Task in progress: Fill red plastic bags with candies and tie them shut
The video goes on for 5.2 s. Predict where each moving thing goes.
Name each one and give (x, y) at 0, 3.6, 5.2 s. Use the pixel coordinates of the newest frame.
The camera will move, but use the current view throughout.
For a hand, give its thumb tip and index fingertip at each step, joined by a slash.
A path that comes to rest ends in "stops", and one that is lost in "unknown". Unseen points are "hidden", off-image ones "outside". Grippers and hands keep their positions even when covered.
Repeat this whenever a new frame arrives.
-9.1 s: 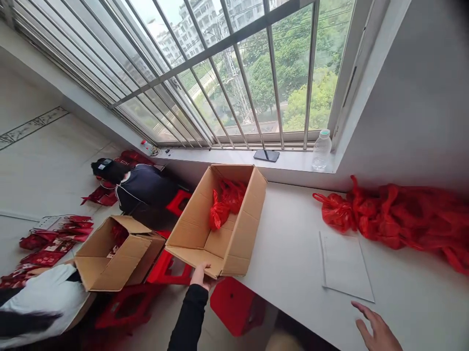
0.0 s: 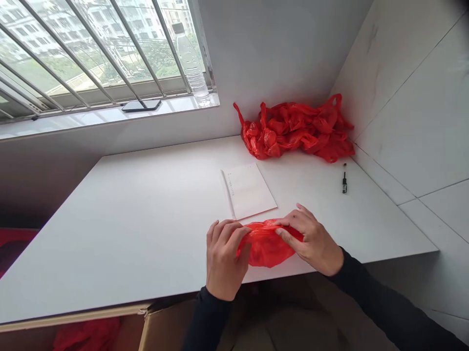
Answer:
red plastic candy bag: (267, 243) (272, 265) outside
left hand: (245, 238)/(252, 234) (245, 279)/(240, 265) outside
right hand: (281, 228)/(276, 224) (329, 264)/(307, 239) unknown

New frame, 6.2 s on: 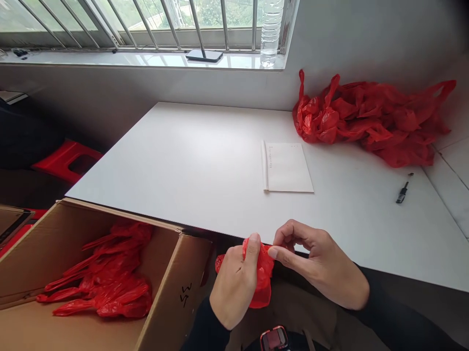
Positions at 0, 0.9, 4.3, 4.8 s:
red plastic candy bag: (317, 122) (317, 122) (317, 122) (299, 119)
left hand: (264, 238)/(257, 275) (251, 262)/(263, 257) unknown
right hand: (272, 248)/(278, 253) (261, 246)/(249, 245) (256, 187)/(254, 195) (299, 98)/(305, 96)

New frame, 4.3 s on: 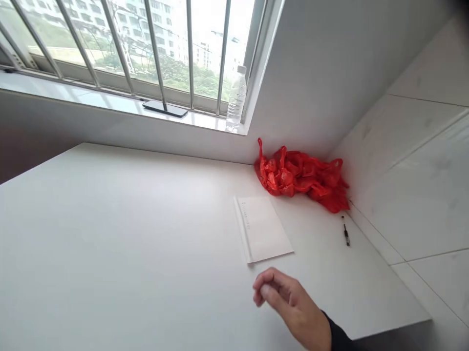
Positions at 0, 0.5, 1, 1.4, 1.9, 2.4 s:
red plastic candy bag: (276, 178) (264, 176) (274, 191) (272, 301) (276, 301) (269, 291)
right hand: (262, 284)/(254, 292) (268, 164)/(271, 161) (305, 181)/(298, 182) (334, 294)/(328, 308) (320, 295)/(312, 296) (326, 278)/(322, 281)

